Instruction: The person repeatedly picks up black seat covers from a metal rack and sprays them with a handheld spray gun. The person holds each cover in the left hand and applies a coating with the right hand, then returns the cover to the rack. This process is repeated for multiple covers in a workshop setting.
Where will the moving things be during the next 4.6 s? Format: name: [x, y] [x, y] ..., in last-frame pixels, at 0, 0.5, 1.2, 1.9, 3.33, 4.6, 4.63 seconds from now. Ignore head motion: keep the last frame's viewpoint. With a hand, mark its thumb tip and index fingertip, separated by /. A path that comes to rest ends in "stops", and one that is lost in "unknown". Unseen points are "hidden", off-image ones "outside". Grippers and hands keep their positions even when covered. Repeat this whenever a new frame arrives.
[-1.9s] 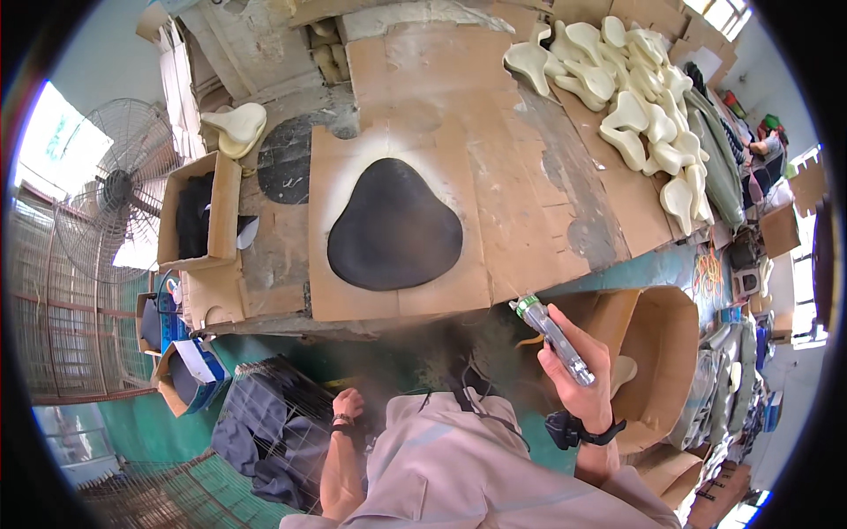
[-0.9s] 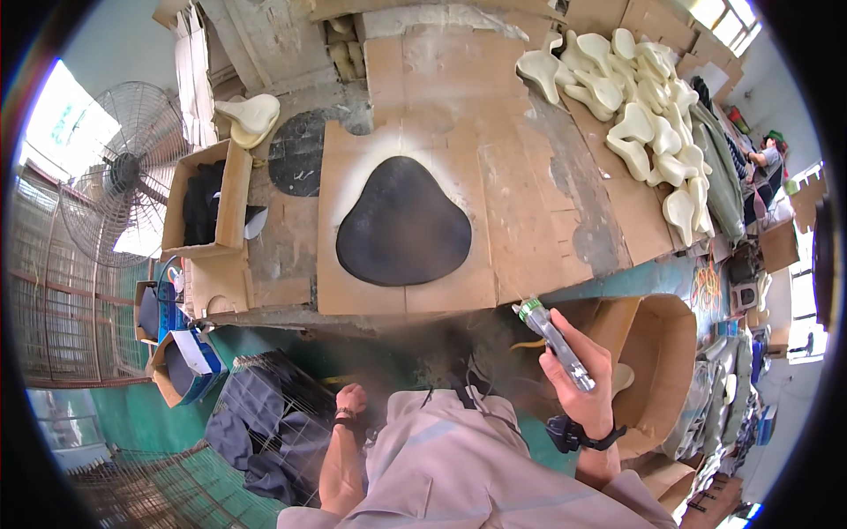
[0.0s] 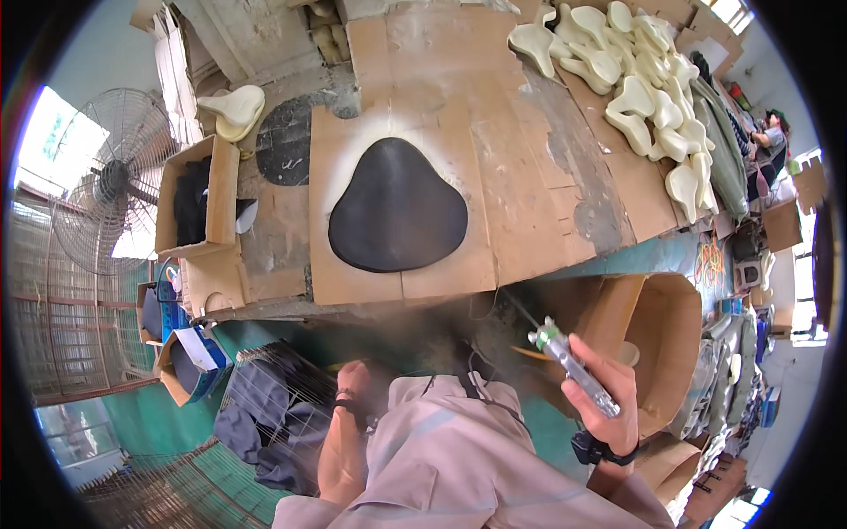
silver and green spray gun: [573, 368] [553, 370] [578, 349] [534, 352] [297, 446] [567, 359] [564, 359]
black bicycle seat cover: [397, 212] [397, 212] [403, 208] [301, 90] [296, 524] hidden hidden
left hand: [363, 365]/[362, 360] [345, 264]/[340, 259] [347, 245]/[344, 247] [226, 176]/[225, 144] outside [367, 400]/[366, 405] [366, 396]/[365, 400]
right hand: [566, 387]/[573, 339] [552, 390]/[552, 345] [576, 368]/[582, 316] [533, 370]/[534, 327] [306, 453]/[291, 440] [559, 377]/[566, 335] [557, 379]/[563, 335]

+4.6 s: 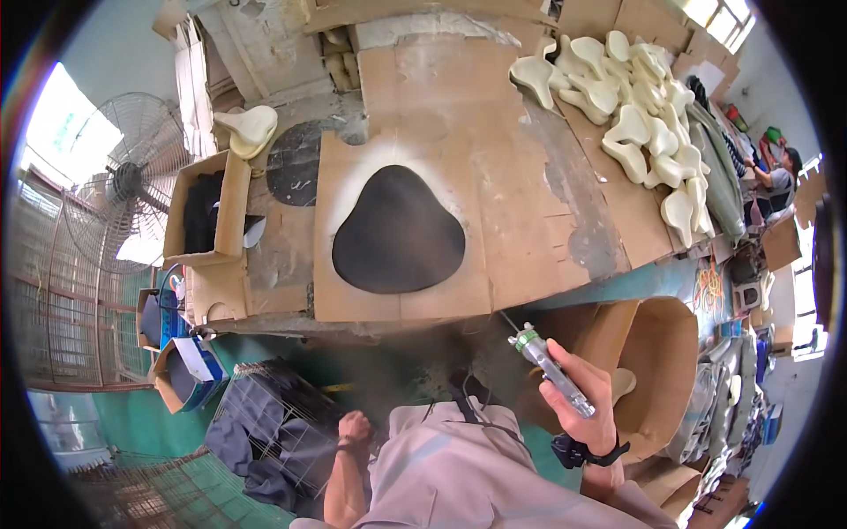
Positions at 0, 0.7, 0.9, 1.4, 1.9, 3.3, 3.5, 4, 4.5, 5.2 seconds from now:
silver and green spray gun: [552, 370] [565, 388] [577, 373] [532, 352] [562, 351] [577, 367] [536, 389] [584, 381] [564, 354] [512, 340]
black bicycle seat cover: [398, 235] [398, 235] [398, 235] [398, 235] [398, 235] [398, 235] [398, 235] [401, 234] [418, 223] [299, 323]
left hand: [362, 412]/[361, 416] [364, 423]/[364, 420] [359, 413]/[361, 412] [356, 397]/[358, 394] [360, 414]/[363, 413] [360, 387]/[363, 390] [356, 355]/[356, 351] [366, 278]/[355, 273] [363, 216]/[360, 222] [275, 400]/[268, 377]
right hand: [545, 389]/[550, 347] [558, 405]/[561, 363] [570, 389]/[576, 352] [528, 371]/[530, 326] [548, 377]/[554, 331] [566, 388]/[574, 350] [537, 400]/[541, 359] [574, 396]/[583, 358] [560, 369]/[563, 330] [517, 352]/[496, 324]

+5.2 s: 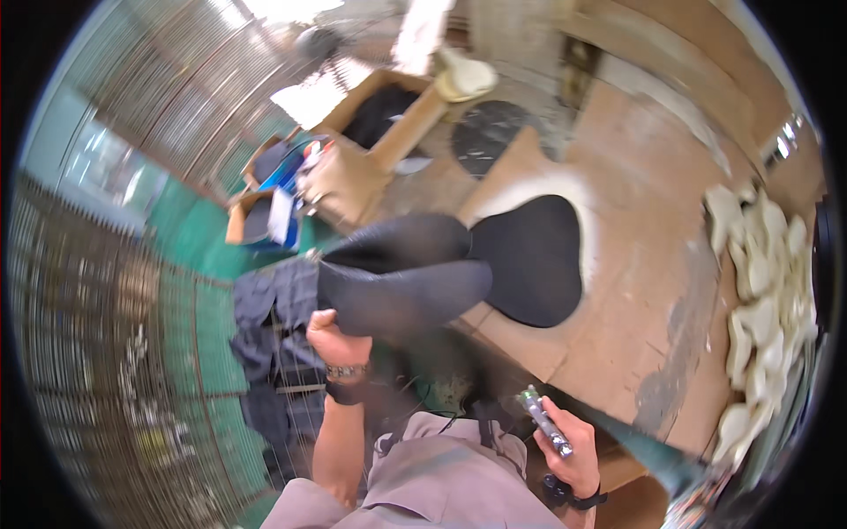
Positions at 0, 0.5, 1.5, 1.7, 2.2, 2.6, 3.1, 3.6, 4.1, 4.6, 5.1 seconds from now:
silver and green spray gun: [545, 423] [432, 420] [315, 405] [318, 406] [344, 417] [495, 432] [541, 504] [524, 483] [526, 486] [560, 485] [539, 461]
black bicycle seat cover: [401, 275] [276, 428] [277, 478] [283, 471] stops
left hand: [326, 314]/[337, 293] [292, 452]/[289, 443] [297, 480]/[301, 470] [297, 446]/[305, 441] [366, 393]/[365, 390] [376, 398]/[378, 398] [379, 367]/[380, 365] [380, 364]/[382, 361] [375, 370]/[376, 371] [391, 351]/[393, 350] [376, 368]/[379, 368]
right hand: [540, 435]/[546, 401] [436, 430]/[420, 401] [317, 417]/[318, 404] [320, 415]/[318, 403] [341, 423]/[340, 407] [488, 450]/[492, 427] [525, 510]/[562, 487] [514, 490]/[546, 462] [511, 499]/[544, 467] [546, 492]/[578, 471] [526, 471]/[561, 438]

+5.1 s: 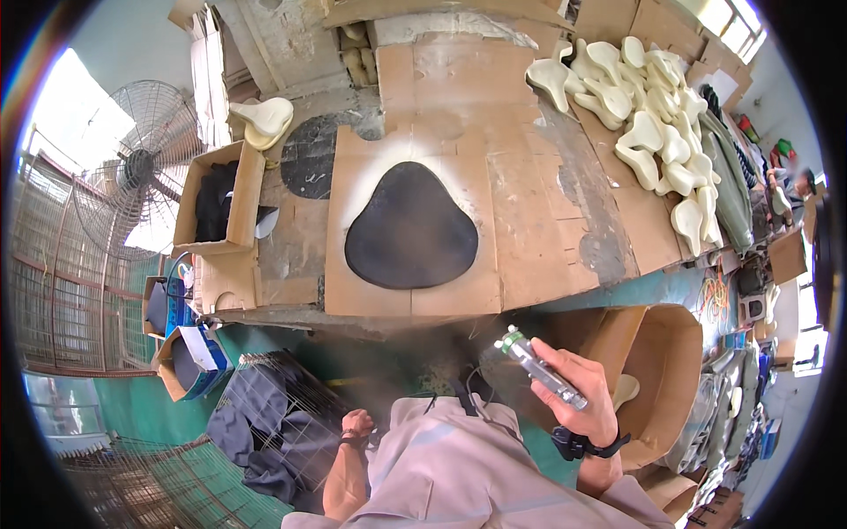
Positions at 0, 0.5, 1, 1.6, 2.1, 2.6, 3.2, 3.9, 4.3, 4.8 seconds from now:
silver and green spray gun: [541, 370] [566, 367] [567, 375] [592, 370] [569, 387] [581, 364] [562, 337] [468, 337] [443, 328] [408, 343]
black bicycle seat cover: [410, 231] [410, 231] [410, 231] [410, 231] [414, 232] [413, 231] [344, 151] [311, 476] outside outside
left hand: [364, 410]/[366, 408] [364, 395]/[365, 393] [360, 396]/[367, 393] [357, 350]/[357, 345] [368, 275]/[358, 269] [364, 268]/[359, 266] [291, 219]/[293, 190] [342, 490]/[335, 479] outside outside
right hand: [540, 386]/[541, 339] [557, 388]/[563, 347] [560, 394]/[567, 350] [580, 389]/[590, 352] [562, 404]/[567, 366] [570, 380]/[583, 338] [556, 350]/[559, 315] [477, 343]/[478, 343] [455, 334]/[453, 334] [419, 349]/[418, 345]

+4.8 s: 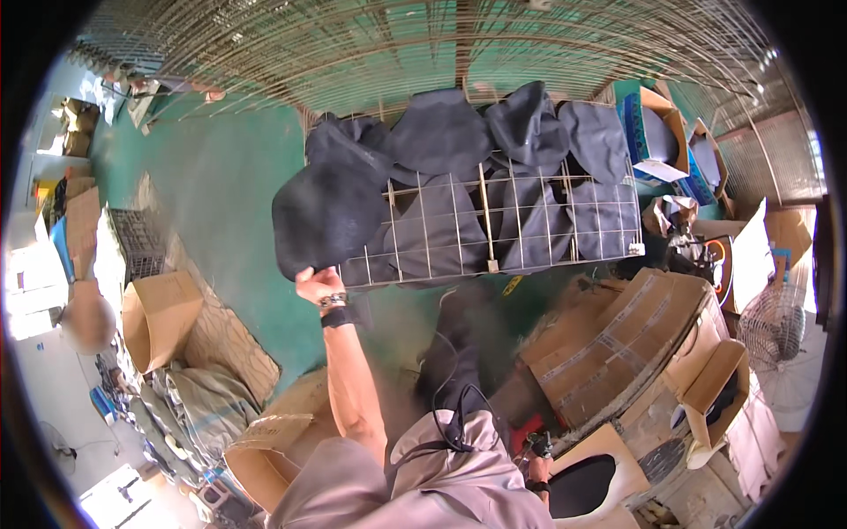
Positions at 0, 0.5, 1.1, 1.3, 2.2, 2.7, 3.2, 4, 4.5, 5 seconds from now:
silver and green spray gun: [539, 446] [539, 447] hidden hidden [503, 514] outside outside outside outside outside
black bicycle seat cover: [327, 217] [347, 231] [346, 242] stops
left hand: [310, 266]/[305, 253] [356, 280]/[353, 278] [464, 319]/[462, 316] [487, 342]/[489, 331] [501, 337]/[496, 338] [528, 336]/[526, 331] [526, 342]/[526, 343] [531, 349]/[528, 347] [518, 346]/[518, 346] [528, 343]/[528, 342]
right hand: [529, 452]/[529, 448] [525, 451]/[530, 445] [505, 442]/[512, 434] [505, 439]/[514, 431] [494, 516]/[509, 515] outside outside outside outside outside

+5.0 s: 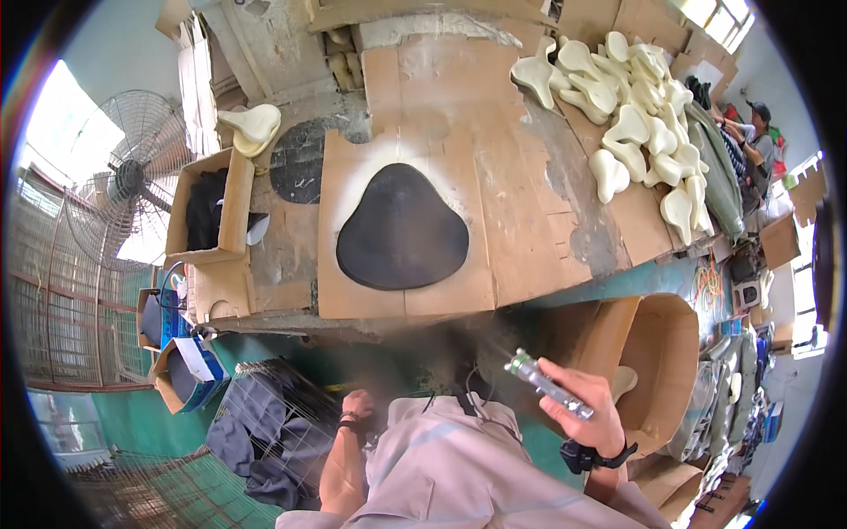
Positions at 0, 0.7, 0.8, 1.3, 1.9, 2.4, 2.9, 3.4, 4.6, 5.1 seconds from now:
silver and green spray gun: [549, 385] [583, 364] [569, 371] [579, 386] [552, 348] [516, 357] [506, 354] [421, 376] [422, 394] [566, 366]
black bicycle seat cover: [402, 233] [402, 233] [402, 233] [399, 235] [402, 232] [327, 114] [251, 364] [316, 493] [373, 494] hidden
left hand: [363, 391]/[361, 397] [360, 383]/[362, 383] [360, 357]/[360, 353] [360, 280]/[352, 274] [352, 224]/[355, 228] [309, 153]/[312, 147] [269, 404]/[265, 391] [322, 505]/[320, 503] [398, 480]/[404, 477] [346, 415]/[348, 409]
right hand: [547, 400]/[548, 360] [571, 390]/[579, 348] [563, 389]/[566, 349] [576, 401]/[581, 361] [551, 374]/[559, 328] [528, 377]/[527, 333] [513, 367]/[496, 341] [432, 391]/[410, 372] [431, 406]/[406, 385] [559, 380]/[564, 342]

